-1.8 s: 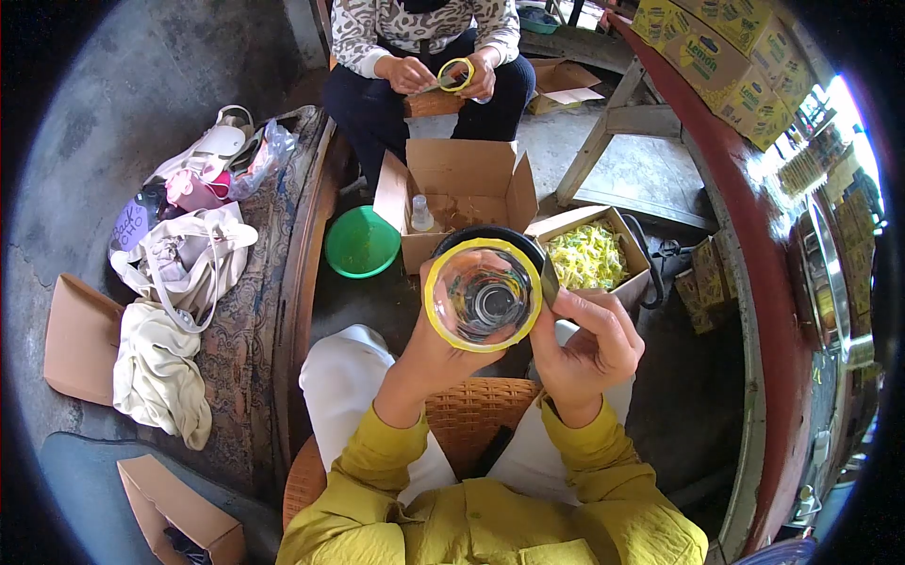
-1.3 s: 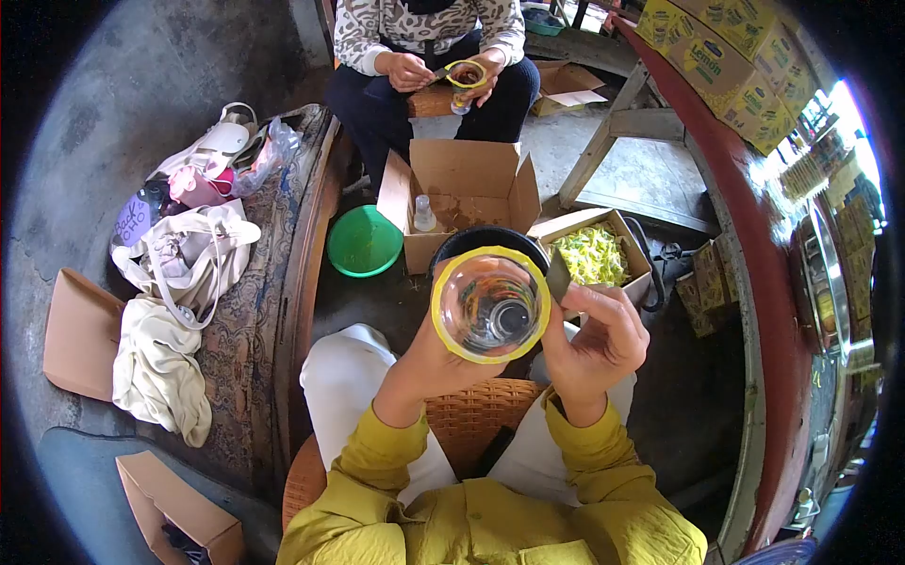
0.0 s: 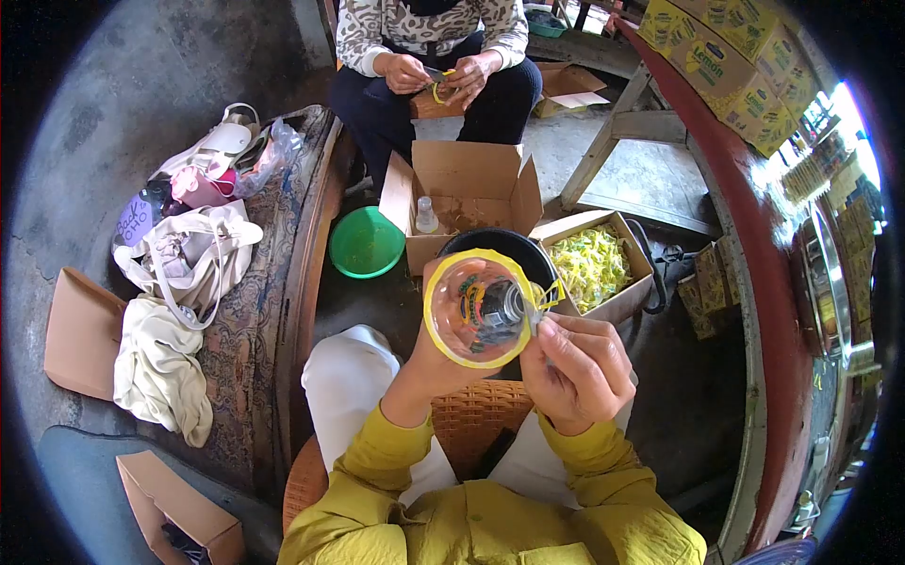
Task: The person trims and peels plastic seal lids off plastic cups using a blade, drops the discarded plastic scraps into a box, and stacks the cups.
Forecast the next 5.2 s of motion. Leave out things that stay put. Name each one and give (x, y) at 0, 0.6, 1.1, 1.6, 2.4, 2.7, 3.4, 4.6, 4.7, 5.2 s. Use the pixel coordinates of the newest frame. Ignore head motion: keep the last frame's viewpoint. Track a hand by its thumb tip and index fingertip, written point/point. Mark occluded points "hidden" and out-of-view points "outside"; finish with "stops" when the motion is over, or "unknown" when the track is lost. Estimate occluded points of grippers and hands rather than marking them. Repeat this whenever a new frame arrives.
small metal blade: (530, 304) (539, 322) (548, 307) (546, 296) (539, 293) (529, 292) (535, 292) (524, 288) (529, 288) (549, 280)
left hand: (524, 350)/(479, 262) (520, 340)/(477, 260) (522, 344)/(486, 265) (516, 350)/(483, 268) (510, 346)/(482, 262) (502, 345)/(471, 260) (502, 374)/(490, 283) (503, 361)/(484, 279) (508, 359)/(476, 275) (527, 346)/(494, 261)
right hand: (532, 326)/(543, 326) (535, 324)/(548, 321) (540, 316)/(553, 318) (540, 308)/(555, 303) (531, 308)/(549, 306) (523, 309)/(540, 305) (530, 311)/(545, 301) (529, 306)/(540, 299) (533, 303)/(544, 296) (540, 298)/(556, 295)

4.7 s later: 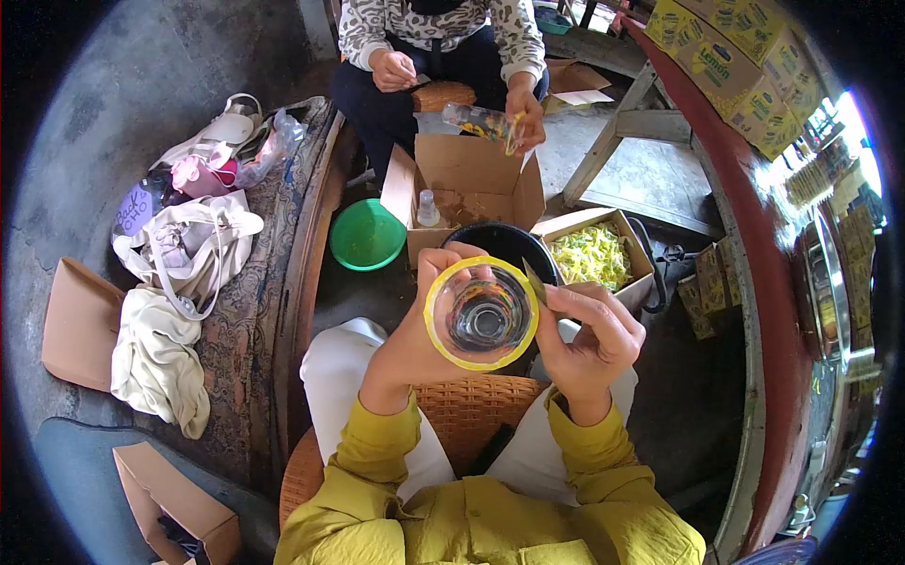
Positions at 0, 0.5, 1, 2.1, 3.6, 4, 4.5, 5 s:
clear plastic cup with yellow rim: (481, 314) (496, 301) (487, 292) (496, 310) (484, 282) (496, 295) (497, 311) (492, 301)
small metal blade: (534, 281) (555, 274) (561, 284) (554, 274) (547, 286) (558, 276) (554, 276) (562, 271)
left hand: (512, 353)/(481, 267) (531, 341)/(499, 254) (525, 341)/(497, 254) (516, 367)/(509, 271) (520, 327)/(499, 250) (521, 344)/(505, 260) (516, 357)/(515, 281) (529, 351)/(507, 267)
right hand: (538, 297)/(550, 290) (545, 292)/(562, 289) (550, 301)/(570, 296) (549, 294)/(565, 283) (536, 302)/(556, 296) (547, 293)/(566, 287) (546, 297)/(563, 289) (552, 295)/(568, 279)

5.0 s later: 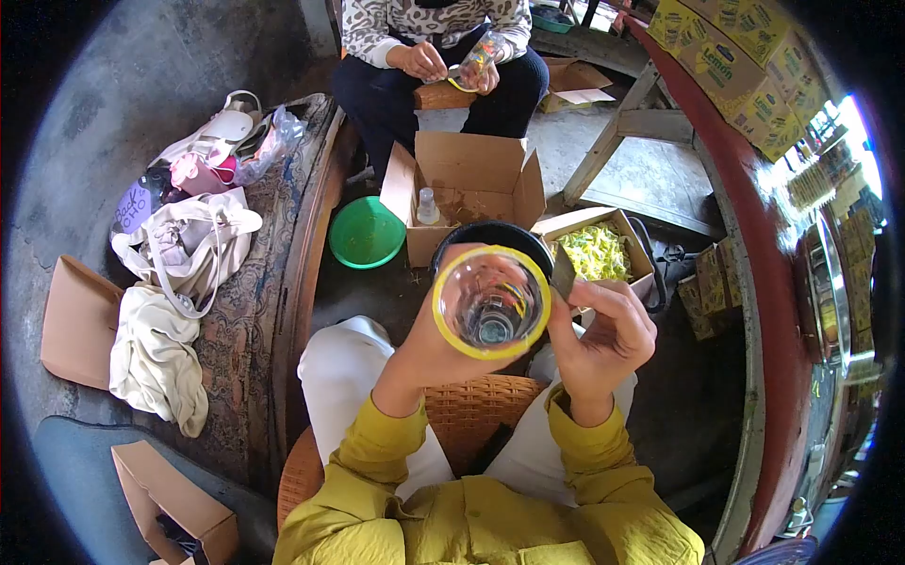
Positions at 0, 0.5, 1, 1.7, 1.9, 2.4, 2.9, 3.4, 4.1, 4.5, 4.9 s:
clear plastic cup with yellow rim: (492, 302) (488, 276) (499, 287) (490, 268) (492, 269) (515, 288) (502, 277) (511, 290) (508, 289) (505, 293) (499, 293)
left hand: (529, 353)/(507, 267) (523, 329)/(485, 243) (524, 339)/(492, 252) (521, 317)/(491, 231) (523, 316)/(488, 231) (541, 328)/(508, 250) (533, 317)/(490, 240) (533, 336)/(506, 254) (530, 343)/(507, 252) (525, 344)/(508, 257) (519, 344)/(503, 261)

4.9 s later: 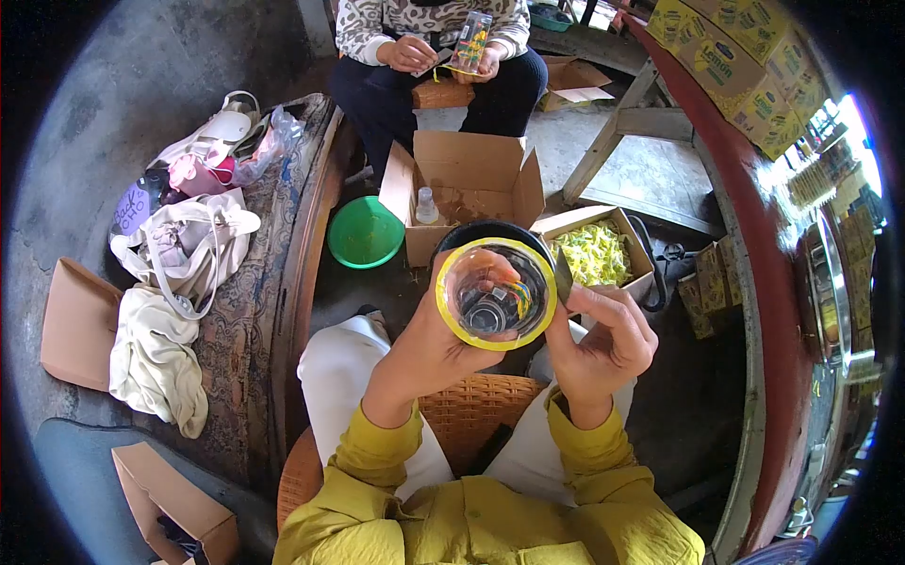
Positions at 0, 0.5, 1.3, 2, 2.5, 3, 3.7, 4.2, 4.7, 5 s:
clear plastic cup with yellow rim: (496, 294) (498, 295) (486, 288) (488, 292) (499, 300) (493, 294) (491, 300) (491, 305) (504, 325) (488, 297)
small metal blade: (563, 275) (572, 274) (544, 288) (552, 302) (576, 288) (560, 293) (556, 287) (554, 284) (557, 288) (573, 273)
left hand: (517, 345)/(500, 262) (534, 356)/(514, 261) (537, 325)/(485, 248) (537, 327)/(483, 246) (543, 338)/(499, 254) (533, 333)/(494, 250) (525, 343)/(498, 257) (525, 349)/(505, 266) (527, 372)/(522, 282) (529, 341)/(496, 252)
right hand: (551, 296)/(571, 290) (557, 295)/(579, 288) (548, 301)/(559, 299) (548, 311)/(561, 308) (564, 304)/(585, 298) (549, 305)/(566, 301) (551, 302)/(565, 296) (552, 300)/(566, 295) (551, 299)/(565, 291) (562, 290)/(581, 282)

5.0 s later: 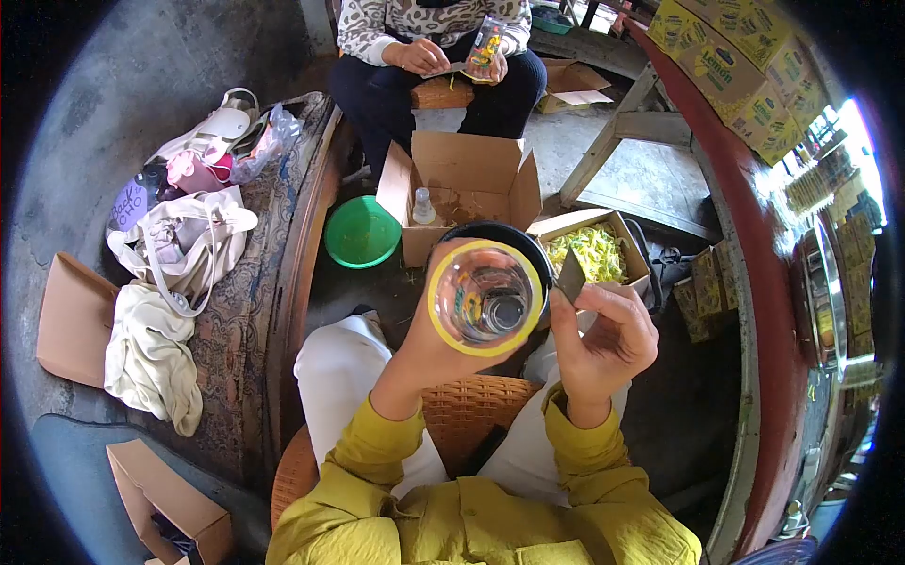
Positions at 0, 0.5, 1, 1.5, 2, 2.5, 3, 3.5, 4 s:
clear plastic cup with yellow rim: (485, 298) (486, 282) (508, 296) (441, 266) (425, 261) (447, 270) (470, 286) (353, 237) (335, 237)
small metal blade: (570, 275) (536, 292) (584, 270) (488, 311) (501, 279) (532, 264) (493, 278) (588, 238) (478, 293)
left hand: (525, 343)/(494, 253) (521, 329)/(498, 236) (533, 337)/(512, 250) (470, 270)/(412, 228) (459, 263)/(392, 223) (474, 273)/(425, 232) (487, 296)/(465, 251) (394, 249)/(336, 212) (365, 239)/(324, 217)
right hand: (558, 293)/(578, 284) (545, 302)/(554, 304) (580, 279)/(593, 276) (508, 329)/(505, 309) (517, 305)/(522, 270) (548, 281)/(558, 257) (508, 296)/(520, 282) (586, 238)/(600, 224) (479, 300)/(481, 289)

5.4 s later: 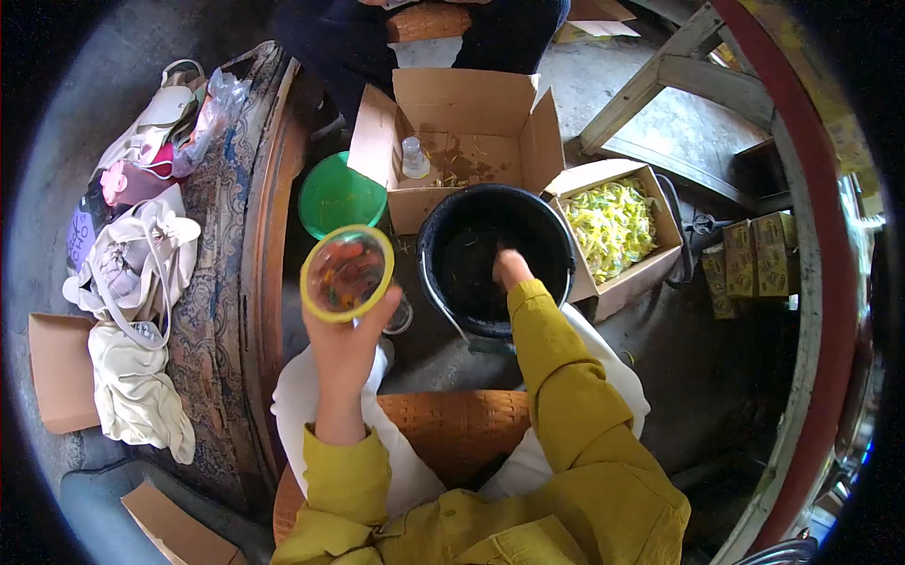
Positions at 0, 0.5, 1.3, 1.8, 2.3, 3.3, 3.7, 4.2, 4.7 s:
clear plastic cup with yellow rim: (349, 275) (401, 303) (457, 281) (474, 250) (623, 161) hidden hidden hidden hidden
small metal blade: (501, 249) (533, 309) hidden hidden hidden hidden hidden hidden (542, 310)
left hand: (396, 291)/(342, 247) (384, 278)/(386, 239) (456, 303)/(461, 269) (488, 258)/(469, 232) (626, 206)/(598, 150) unknown
right hand: (491, 265)/(491, 263) (545, 320)/(552, 267) (542, 307)/(540, 300) (533, 308)/(532, 304) (522, 307)/(520, 306) (529, 309)/(526, 305) (524, 305)/(523, 298) (520, 296)/(520, 284) (560, 314)/(555, 273)

